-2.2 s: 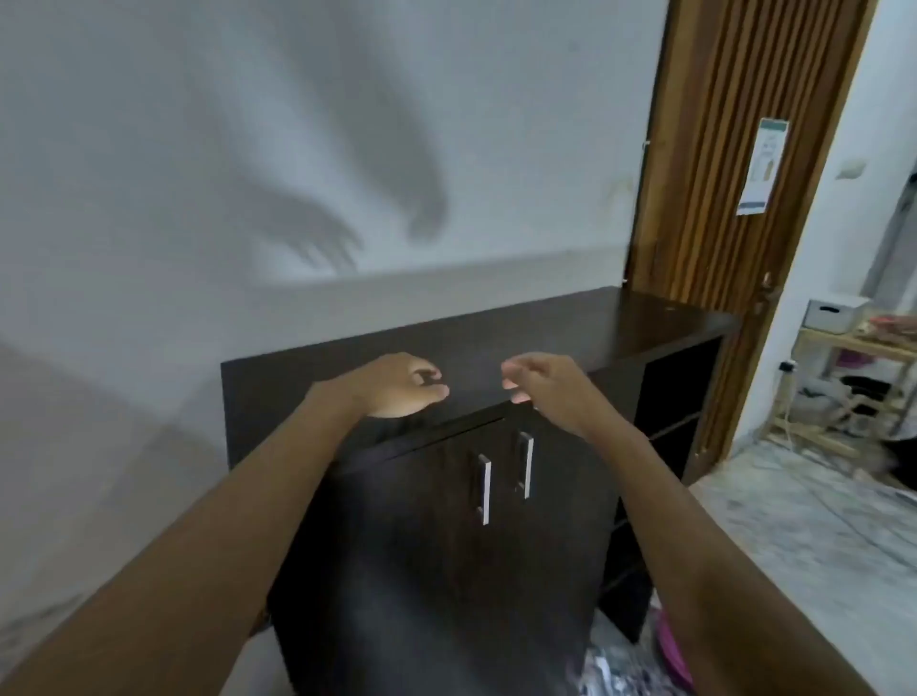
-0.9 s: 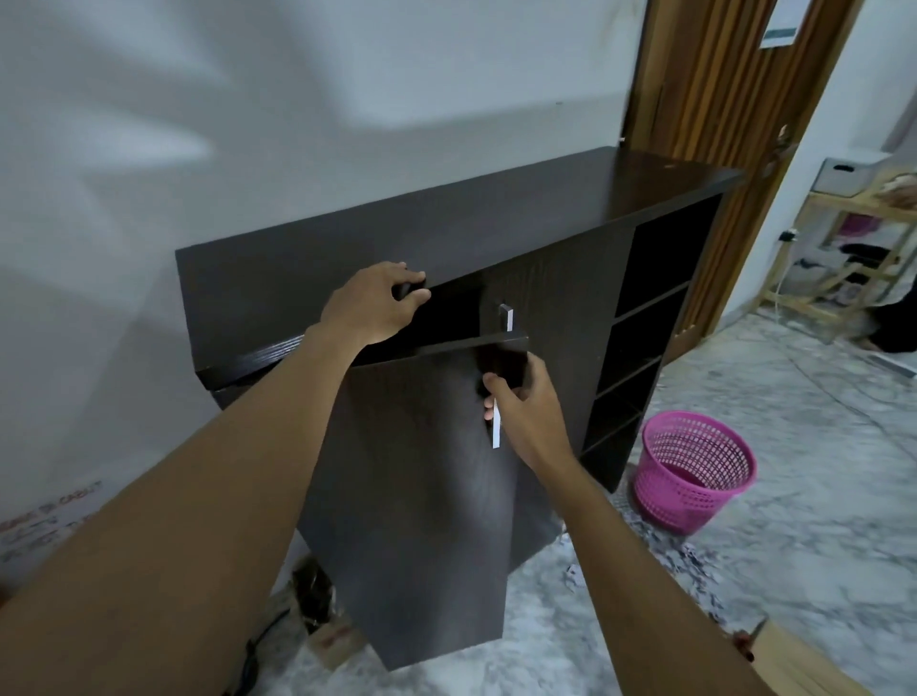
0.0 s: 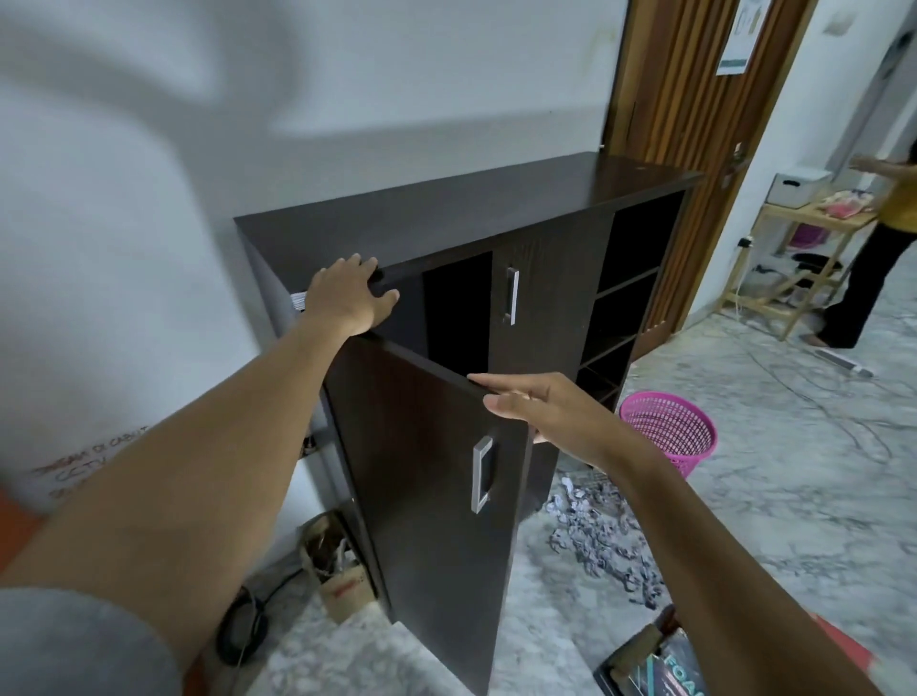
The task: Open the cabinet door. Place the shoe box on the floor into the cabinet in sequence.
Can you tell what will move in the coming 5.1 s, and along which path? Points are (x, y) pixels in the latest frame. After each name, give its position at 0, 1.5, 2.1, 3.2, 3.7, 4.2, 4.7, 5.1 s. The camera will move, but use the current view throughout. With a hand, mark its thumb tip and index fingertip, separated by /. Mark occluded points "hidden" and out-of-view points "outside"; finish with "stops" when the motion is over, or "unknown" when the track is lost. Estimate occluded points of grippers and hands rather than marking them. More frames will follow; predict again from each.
dark cabinet door (left-hinged): (430, 502) (165, 494) stops
dark cabinet door (right-hinged): (545, 337) (545, 337) (560, 328) (633, 371) (646, 369) (577, 396) stops
left hand: (396, 287)/(371, 256) (471, 241)/(456, 226) (495, 234)/(476, 217) (536, 222)/(531, 217) (546, 219)/(542, 211) (599, 256)/(581, 237) (795, 486)/(782, 474) (784, 667)/(765, 644)
right hand: (487, 399)/(465, 375) (510, 276)/(525, 269) (523, 271)/(522, 283) (721, 271)/(711, 258) (708, 276)/(752, 246) (744, 303)/(767, 281) (827, 533)/(834, 521) (808, 690)/(821, 679)

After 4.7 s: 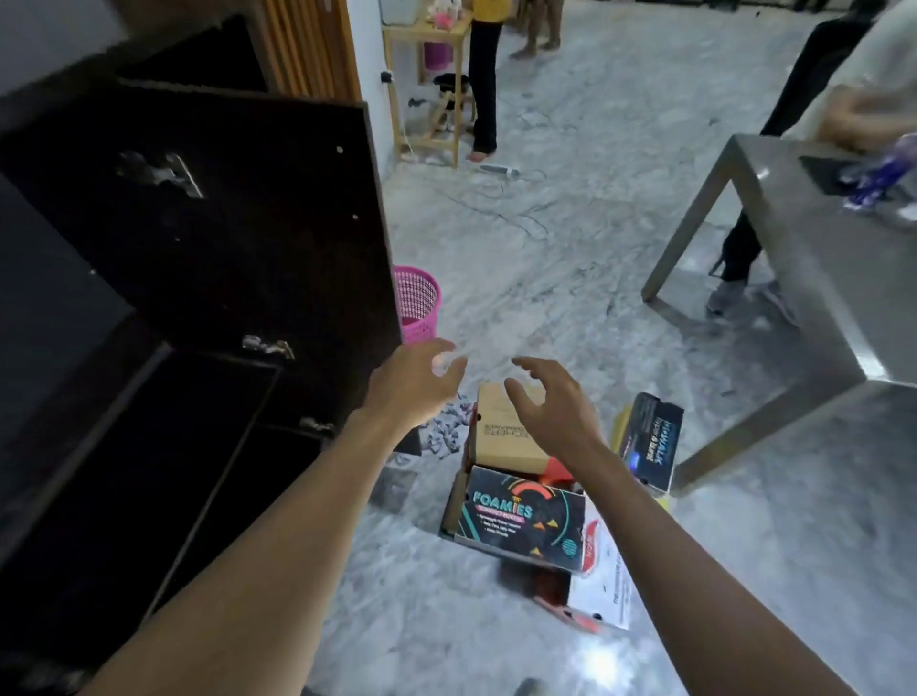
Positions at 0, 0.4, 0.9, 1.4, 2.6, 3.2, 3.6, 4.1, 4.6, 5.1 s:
black Foamies shoe box: (521, 517) (521, 517) (518, 527) (514, 539) (316, 551) (261, 576) (247, 582) (230, 573) (204, 561) (244, 571)
left hand: (467, 357)/(457, 344) (531, 472)/(517, 458) (499, 502)/(483, 483) (493, 521)/(467, 489) (290, 561)/(258, 580) (266, 589)/(225, 611) (261, 596)/(232, 598) (253, 595)/(221, 586) (222, 590)/(194, 574) (256, 570)/(229, 559)
right hand: (507, 381)/(510, 361) (549, 472)/(554, 454) (539, 519)/(551, 507) (534, 543)/(573, 522) (354, 532)/(347, 495) (295, 551)/(288, 520) (280, 553)/(281, 525) (266, 566)/(260, 533) (245, 560)/(227, 537) (277, 540)/(263, 527)

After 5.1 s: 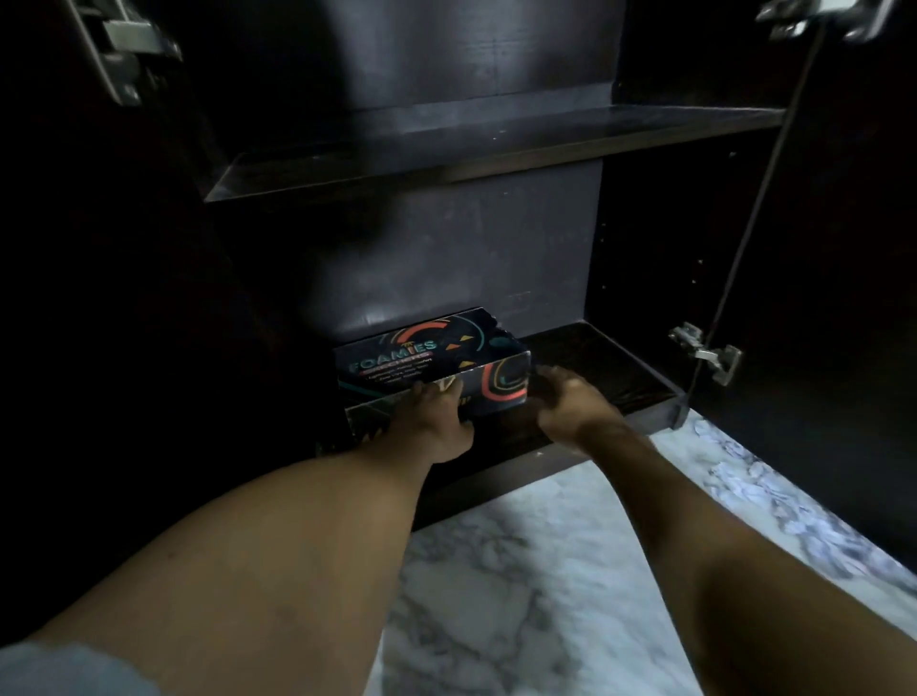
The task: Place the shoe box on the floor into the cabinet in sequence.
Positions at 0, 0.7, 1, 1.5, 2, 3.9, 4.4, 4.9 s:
tan shoe box with diamond logo: hidden hidden hidden hidden outside (441, 339) (432, 310) (429, 330)
left hand: (469, 421)/(456, 376) outside outside outside outside (450, 409)/(409, 345) (432, 389)/(397, 331) (534, 422)/(514, 399)
right hand: (530, 403)/(528, 373) outside unknown

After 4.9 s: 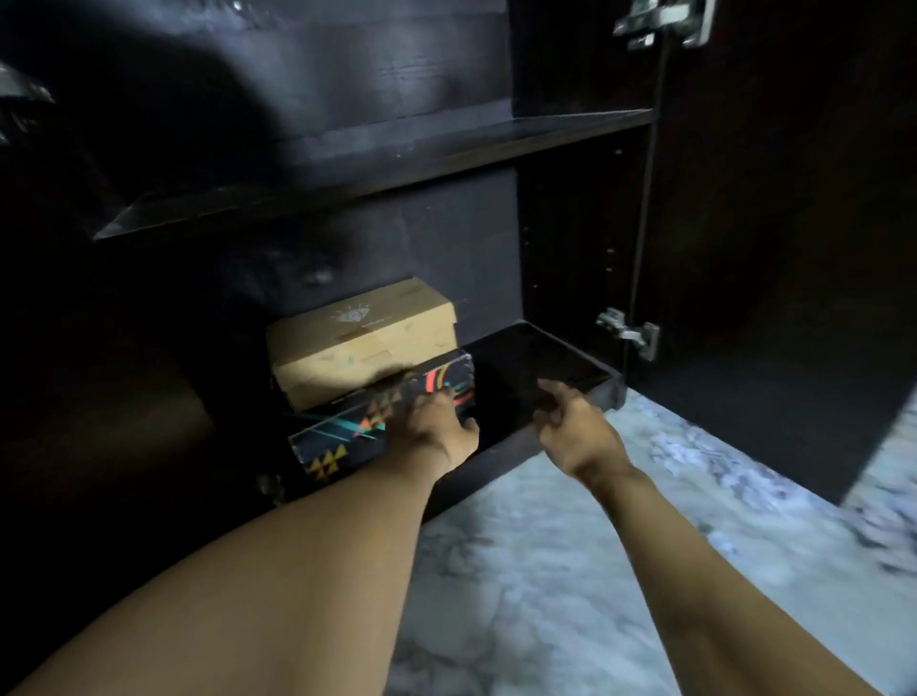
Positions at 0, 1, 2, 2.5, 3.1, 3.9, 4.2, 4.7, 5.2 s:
dark Onitsuka Tiger shoe box: hidden outside outside (605, 353) (374, 280) (344, 268) (342, 267) (331, 259) (332, 269)
left hand: (473, 417)/(453, 399) outside/(889, 685) (748, 646)/(694, 604) (508, 348)/(460, 349) (305, 294)/(268, 331) (330, 333)/(254, 286) (368, 368)/(318, 288) (349, 343)/(309, 285) (474, 317)/(461, 321)
right hand: (540, 412)/(539, 377) outside outside (733, 401)/(846, 363) (469, 282)/(518, 254) (423, 300)/(458, 260) (409, 316)/(439, 265) (378, 310)/(402, 269) (512, 286)/(518, 269)

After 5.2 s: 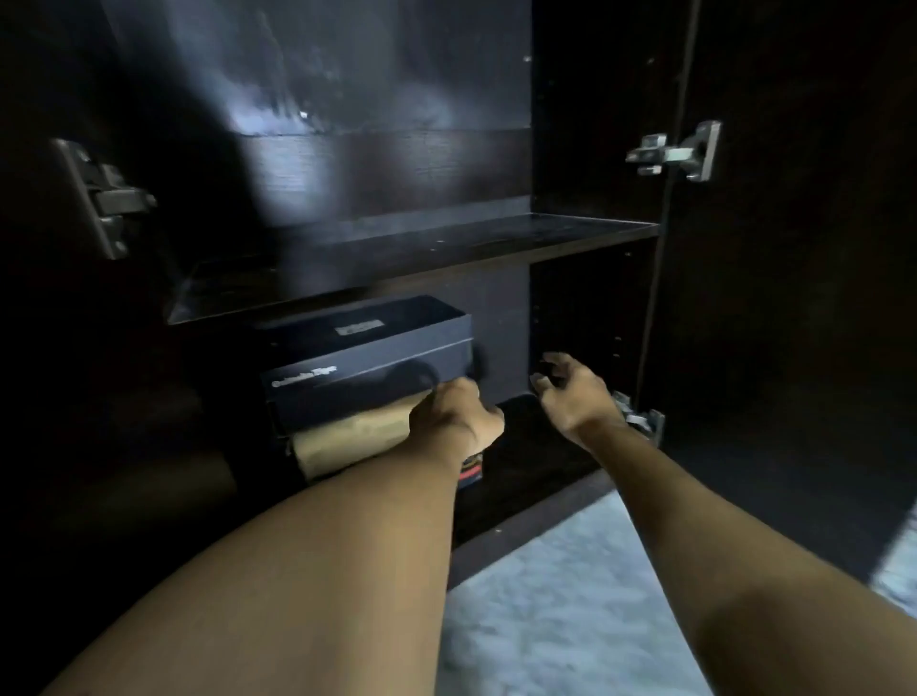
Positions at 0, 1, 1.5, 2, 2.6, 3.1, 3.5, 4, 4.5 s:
white Skechers Arch Fit shoe box: hidden hidden hidden hidden hidden outside (671, 449) (631, 444) (593, 439)

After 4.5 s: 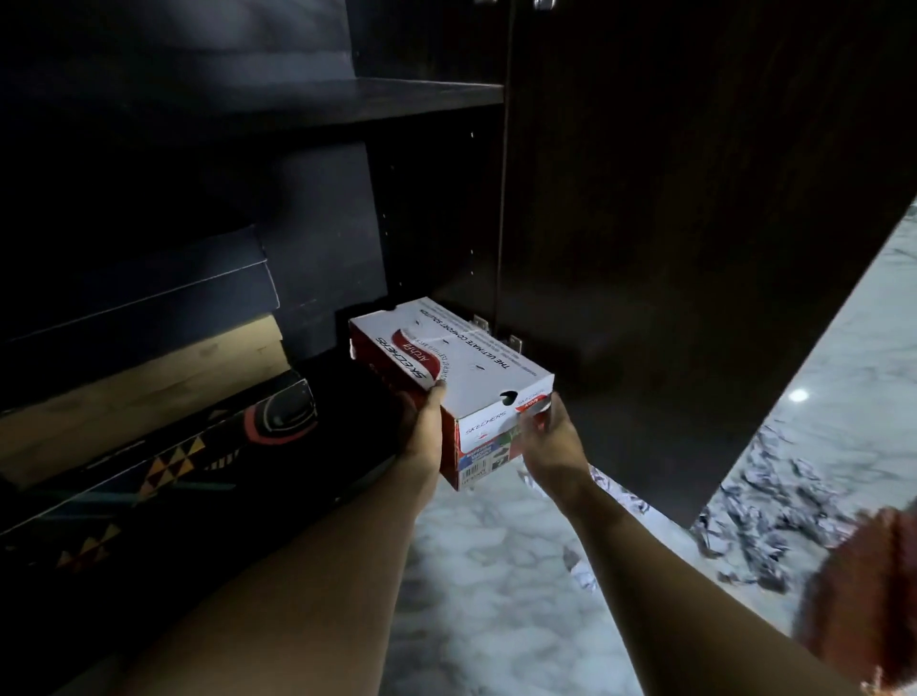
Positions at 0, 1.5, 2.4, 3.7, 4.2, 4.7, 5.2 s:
white Skechers Arch Fit shoe box: (451, 376) (402, 339) hidden hidden (388, 359) stops
red GoWalk 4 shoe box: hidden hidden hidden hidden outside outside (648, 474)
left hand: (444, 374)/(430, 394) (485, 381)/(437, 372) outside unknown

